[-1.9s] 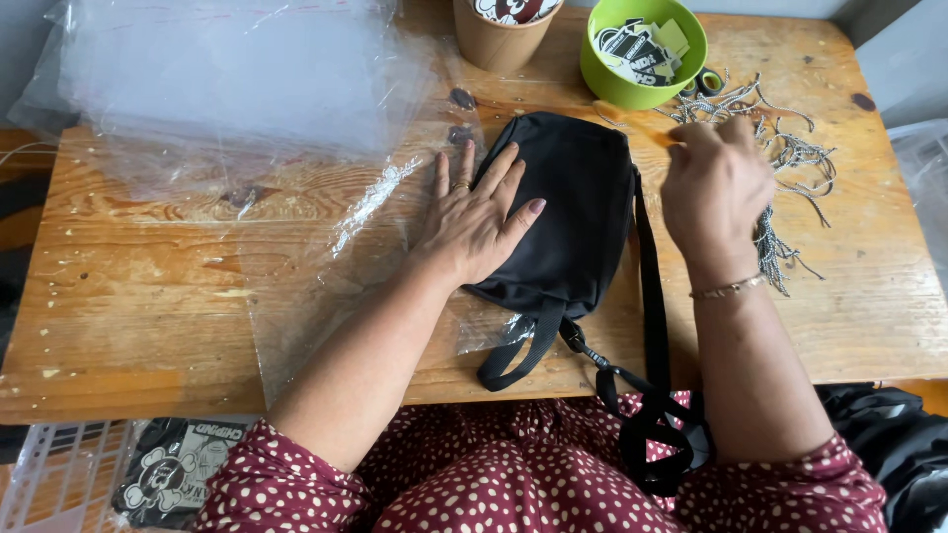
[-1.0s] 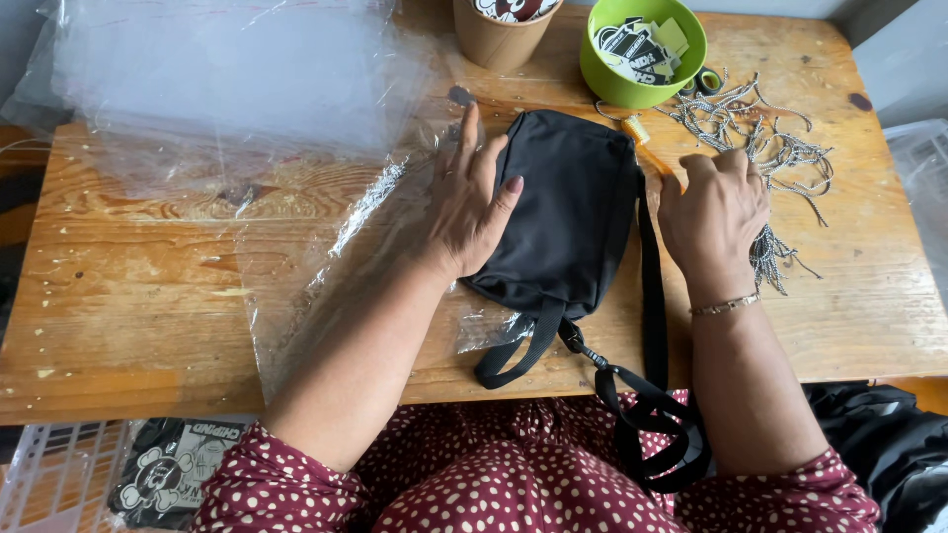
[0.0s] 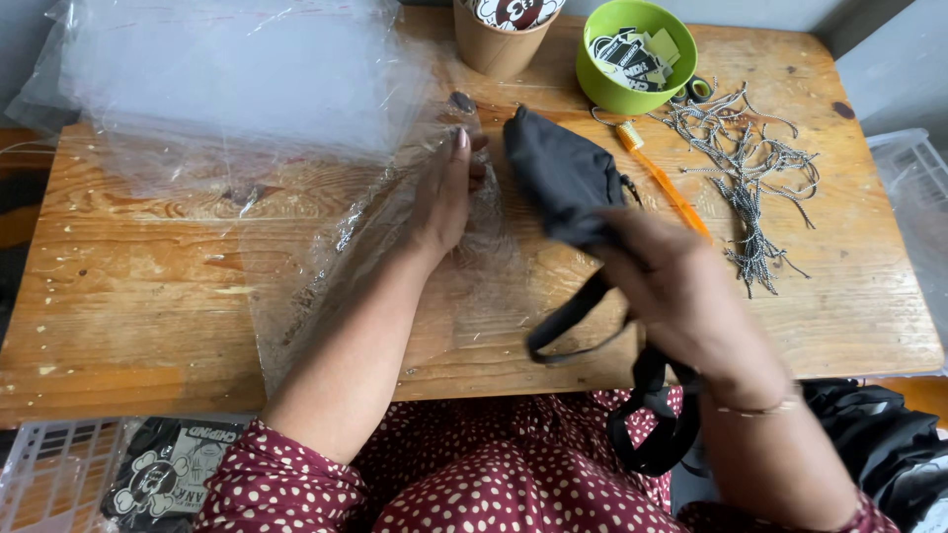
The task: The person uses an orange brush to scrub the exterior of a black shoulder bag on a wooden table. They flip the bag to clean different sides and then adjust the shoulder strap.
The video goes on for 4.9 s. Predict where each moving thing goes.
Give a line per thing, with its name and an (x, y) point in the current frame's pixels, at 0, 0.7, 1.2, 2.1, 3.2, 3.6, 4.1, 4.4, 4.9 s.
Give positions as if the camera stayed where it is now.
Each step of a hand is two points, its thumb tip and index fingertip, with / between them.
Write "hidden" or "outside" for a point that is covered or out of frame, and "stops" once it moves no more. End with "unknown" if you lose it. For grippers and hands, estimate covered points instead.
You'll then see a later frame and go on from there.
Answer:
black shoulder bag: (566, 181) (528, 193) (535, 214) (541, 219) (542, 211) stops
orange brush: (664, 181) hidden hidden (653, 170) (592, 290) (593, 301) (626, 238) (597, 212) (565, 249)
left hand: (457, 130)/(484, 136) (390, 91)/(468, 134) (481, 180)/(483, 136) (489, 204)/(479, 168) (480, 180)/(477, 165) (483, 180)/(476, 164) (506, 184)/(481, 168) (551, 221)/(508, 168) (540, 274)/(479, 134)
right hand: (593, 257)/(579, 218) (617, 140)/(597, 124) (584, 190)/(600, 124) (647, 176)/(650, 167) (537, 296)/(559, 280) (560, 313)/(562, 291) (590, 253)/(597, 238) (588, 217)/(585, 200) (553, 247)/(542, 230)

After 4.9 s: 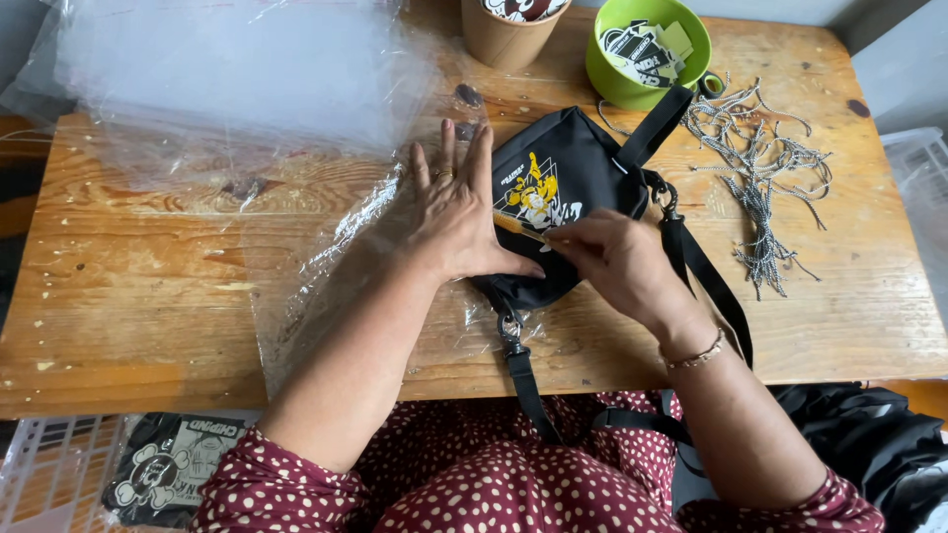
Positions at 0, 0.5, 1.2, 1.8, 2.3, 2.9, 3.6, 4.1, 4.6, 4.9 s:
orange brush: (570, 249) (563, 232) (591, 172) (563, 232) (565, 205) (606, 238) (601, 273) (673, 224) (660, 223) (657, 201)
left hand: (545, 274)/(484, 130) (542, 276)/(486, 143) (547, 278)/(487, 149) (531, 278)/(478, 117) (539, 282)/(494, 125) (537, 196)/(518, 163) (545, 224)/(518, 164) (549, 265)/(515, 164) (547, 263)/(515, 162) (552, 255)/(514, 158)
right hand: (558, 247)/(546, 228) (551, 235)/(547, 224) (589, 174)/(591, 173) (531, 224)/(534, 218) (548, 207)/(554, 199) (605, 243)/(608, 243) (588, 284)/(597, 273) (678, 230)/(677, 231) (654, 231)/(657, 227) (658, 206)/(662, 201)

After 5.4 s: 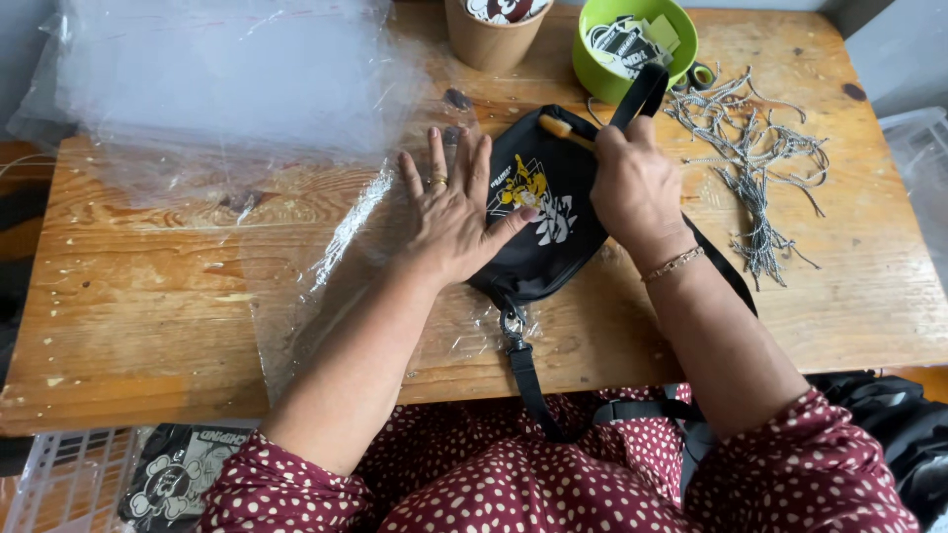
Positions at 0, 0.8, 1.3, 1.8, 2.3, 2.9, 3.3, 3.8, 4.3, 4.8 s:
orange brush: (607, 151) (676, 215) (599, 148) (641, 188) (610, 156) (571, 282) (555, 260) (566, 278) (619, 266) (619, 187)
left hand: (536, 210)/(484, 135) (543, 237)/(488, 143) (542, 235)/(483, 149) (541, 240)/(483, 150) (544, 242)/(483, 149) (523, 180)/(482, 150) (505, 164)/(480, 146) (511, 165)/(481, 148) (522, 177)/(481, 148) (540, 265)/(472, 139)
right hand: (602, 153)/(602, 155) (677, 210)/(680, 218) (595, 159)/(591, 148) (642, 207)/(644, 195) (609, 171)/(606, 156) (567, 287)/(566, 284) (516, 250)/(515, 247) (566, 282)/(562, 273) (622, 272)/(615, 263) (619, 201)/(611, 186)

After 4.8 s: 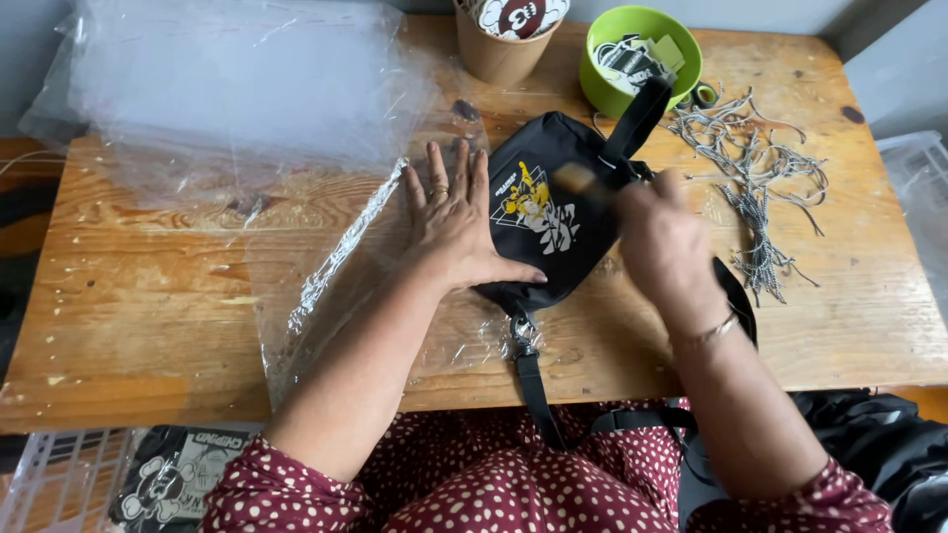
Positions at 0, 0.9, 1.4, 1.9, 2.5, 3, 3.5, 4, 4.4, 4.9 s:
orange brush: (622, 203) (616, 158) (561, 185) (590, 159) (669, 227) (619, 267) (561, 272) (678, 241) (663, 208) (713, 184)
left hand: (545, 278)/(479, 152) (543, 281)/(481, 153) (543, 282)/(469, 139) (546, 284)/(498, 162) (542, 285)/(508, 167) (534, 208)/(505, 172) (526, 194)/(506, 170) (542, 243)/(507, 166) (541, 286)/(507, 169) (554, 265)/(500, 164)
right hand: (622, 217)/(614, 202) (617, 164)/(619, 160) (552, 182)/(553, 184) (583, 160)/(587, 154) (670, 225)/(680, 233) (623, 272)/(626, 264) (524, 259)/(524, 262) (691, 246)/(689, 245) (658, 215)/(669, 209) (722, 196)/(727, 184)

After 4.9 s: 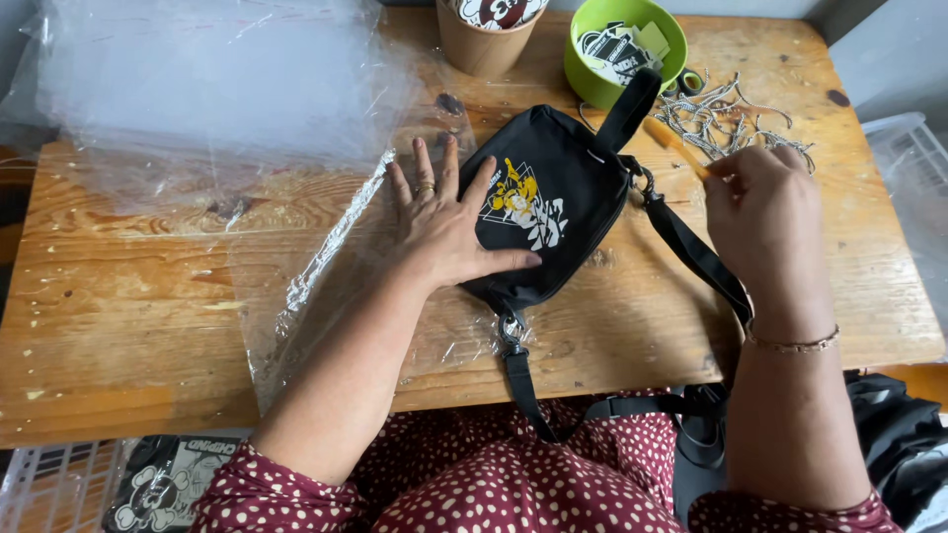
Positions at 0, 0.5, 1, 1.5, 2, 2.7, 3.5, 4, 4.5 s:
black shoulder bag: (536, 206) (535, 207) (537, 210) (530, 232) (503, 276) (512, 284) (519, 248) (532, 240) (532, 259)
orange brush: (702, 172) (658, 184) (710, 194) (681, 200) stops
clear plastic bag: (358, 268) (358, 268) (358, 268) (358, 268) (358, 268) (358, 268) (357, 275) (361, 269) (383, 273)
left hand: (544, 259)/(487, 158) (505, 185)/(456, 153) (483, 190)/(463, 163) (493, 203)/(486, 195) (491, 180)/(485, 174) (477, 193)/(465, 177) (450, 167)/(410, 185) (437, 228)/(411, 214) (475, 203)/(457, 174)
right hand: (712, 183)/(716, 172) (671, 199)/(670, 181) (729, 219)/(712, 188) (649, 160)/(651, 162) (584, 184)/(570, 170) (510, 138)/(530, 147) (572, 132)/(580, 126) (596, 109)/(605, 122) (581, 117)/(590, 129)

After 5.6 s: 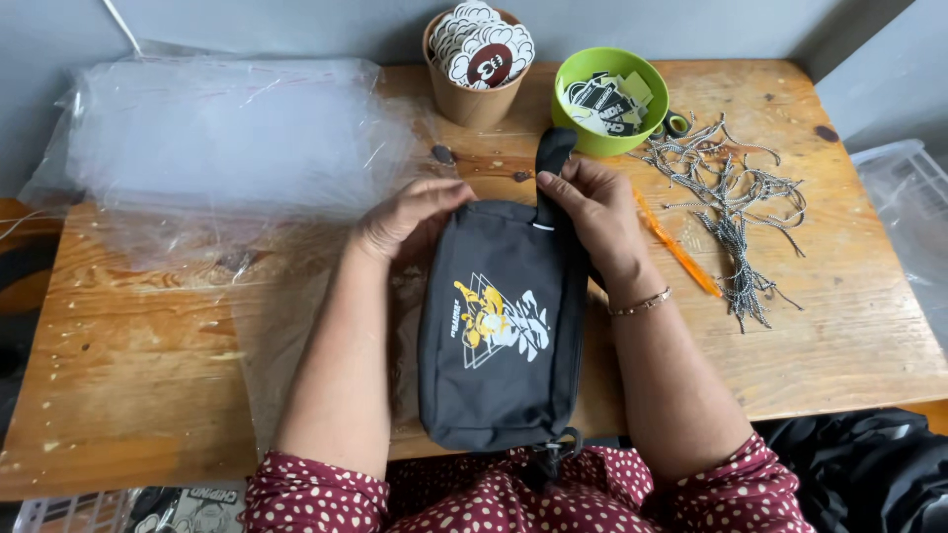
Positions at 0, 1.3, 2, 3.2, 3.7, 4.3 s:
black shoulder bag: (502, 321) (499, 288) (495, 287) (486, 287) stops
left hand: (465, 185)/(483, 192) (480, 157)/(481, 164) (519, 212)/(508, 173) (471, 177)/(482, 146) (477, 173)/(486, 151) (513, 210)/(499, 172)
right hand: (539, 176)/(545, 186) (515, 212)/(530, 162) (462, 349)/(452, 290) (453, 286)/(451, 230) (469, 323)/(500, 362) (476, 373)/(494, 397)

